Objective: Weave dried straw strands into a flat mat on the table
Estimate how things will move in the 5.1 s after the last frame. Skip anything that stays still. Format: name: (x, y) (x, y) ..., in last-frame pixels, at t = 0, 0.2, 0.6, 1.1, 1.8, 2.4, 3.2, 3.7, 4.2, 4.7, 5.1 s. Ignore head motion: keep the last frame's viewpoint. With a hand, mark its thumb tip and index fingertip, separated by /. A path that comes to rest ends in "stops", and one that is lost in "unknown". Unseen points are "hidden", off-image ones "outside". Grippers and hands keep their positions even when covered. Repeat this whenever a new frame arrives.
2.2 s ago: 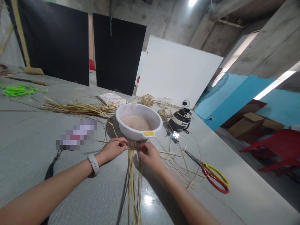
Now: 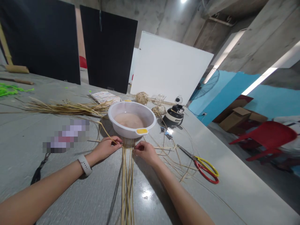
partly woven straw mat: (128, 156) (128, 156) (128, 156) (127, 155) (127, 157) (127, 157) (127, 157) (127, 157) (127, 158) (128, 161) (129, 166)
left hand: (122, 144)/(122, 144) (122, 144)/(122, 144) (121, 145)/(122, 144) (121, 144)/(122, 144) (122, 140)/(121, 138) (120, 139)/(122, 137) (120, 140)/(122, 138) (121, 140)/(123, 138) (121, 142)/(124, 138) (122, 146)/(119, 145) (125, 182)/(126, 178)
right hand: (135, 151)/(136, 150) (136, 152)/(136, 151) (133, 147)/(133, 148) (130, 149)/(129, 148) (128, 149)/(125, 147) (126, 150)/(121, 145) (127, 151)/(122, 145) (127, 152)/(123, 146) (128, 150)/(122, 147) (125, 149)/(122, 149) (124, 149)/(123, 149)

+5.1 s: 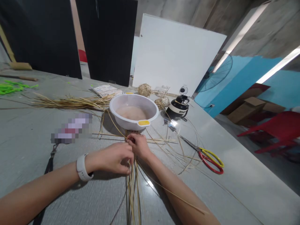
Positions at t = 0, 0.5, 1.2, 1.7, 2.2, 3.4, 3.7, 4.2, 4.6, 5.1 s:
partly woven straw mat: (132, 156) (133, 157) (133, 156) (132, 150) stops
left hand: (128, 171)/(129, 167) (128, 184)/(125, 171) (132, 149)/(128, 153) (123, 130)/(122, 140) (123, 128)/(122, 137) (122, 144)/(120, 142) (122, 143)/(121, 140) (122, 142)/(119, 140) (119, 126)/(113, 129) (98, 101)/(99, 97)
right hand: (127, 140)/(126, 141) (127, 140)/(125, 140) (128, 140)/(126, 140) (130, 138)/(128, 139) (129, 141)/(128, 142) (130, 143)/(126, 141) (135, 138)/(130, 137) (133, 140)/(130, 140) stops

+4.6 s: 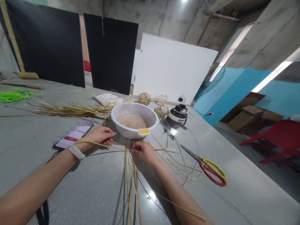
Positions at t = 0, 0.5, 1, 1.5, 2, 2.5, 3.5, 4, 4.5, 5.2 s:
left hand: (120, 135)/(113, 137) (101, 111)/(102, 107) (127, 150)/(128, 150) (125, 151)/(126, 150) (125, 153)/(125, 150) (127, 154)/(126, 148) (126, 148)/(128, 146) (125, 146)/(125, 145) (123, 144)/(124, 142) (124, 143)/(125, 142)
right hand: (132, 151)/(131, 151) (132, 150)/(131, 151) (135, 148)/(130, 146) (128, 147)/(127, 147) (127, 146)/(126, 148) (141, 143)/(137, 144) (140, 145)/(138, 143) (140, 145)/(137, 142) (139, 145)/(138, 142) (148, 135)/(144, 140)

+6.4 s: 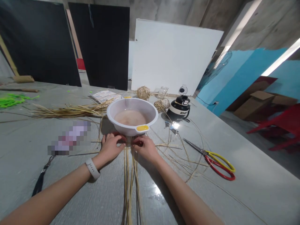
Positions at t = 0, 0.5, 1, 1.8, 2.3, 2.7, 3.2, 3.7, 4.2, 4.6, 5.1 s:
left hand: (123, 143)/(124, 141) (125, 144)/(126, 141) (121, 149)/(124, 143) (123, 147)/(125, 146) (127, 150)/(124, 145) (127, 150)/(124, 146) (127, 150)/(124, 145) (123, 148)/(124, 146) (122, 146)/(124, 147) stops
right hand: (134, 146)/(132, 144) (134, 146)/(131, 144) (139, 150)/(137, 145) (133, 150)/(133, 148) (136, 150)/(133, 148) (130, 151)/(133, 149) (133, 152)/(133, 149) (140, 150)/(137, 148) (141, 149)/(136, 147) (140, 148)/(136, 146) (139, 147)/(135, 144)

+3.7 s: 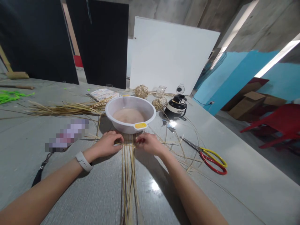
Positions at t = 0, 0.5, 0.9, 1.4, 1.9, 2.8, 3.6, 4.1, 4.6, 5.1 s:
left hand: (121, 145)/(122, 143) (120, 143)/(122, 144) (120, 143)/(123, 142) (120, 143)/(124, 142) (125, 145)/(124, 141) (124, 144)/(123, 141) (126, 147)/(130, 144) (126, 147)/(130, 145) (125, 147)/(128, 149) (123, 148)/(128, 149)
right hand: (138, 146)/(135, 145) (138, 146)/(134, 144) (138, 145)/(134, 143) (137, 144)/(133, 141) (136, 145)/(133, 140) (136, 142)/(133, 140) (134, 145)/(134, 143) (141, 152)/(139, 154) (135, 151)/(131, 149) (135, 150)/(129, 149)

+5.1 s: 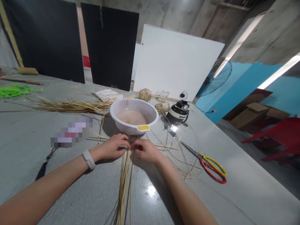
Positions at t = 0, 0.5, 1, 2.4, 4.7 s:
left hand: (125, 149)/(130, 150) (125, 150)/(128, 147) (123, 147)/(126, 144) (121, 147)/(127, 146) (127, 146)/(129, 142)

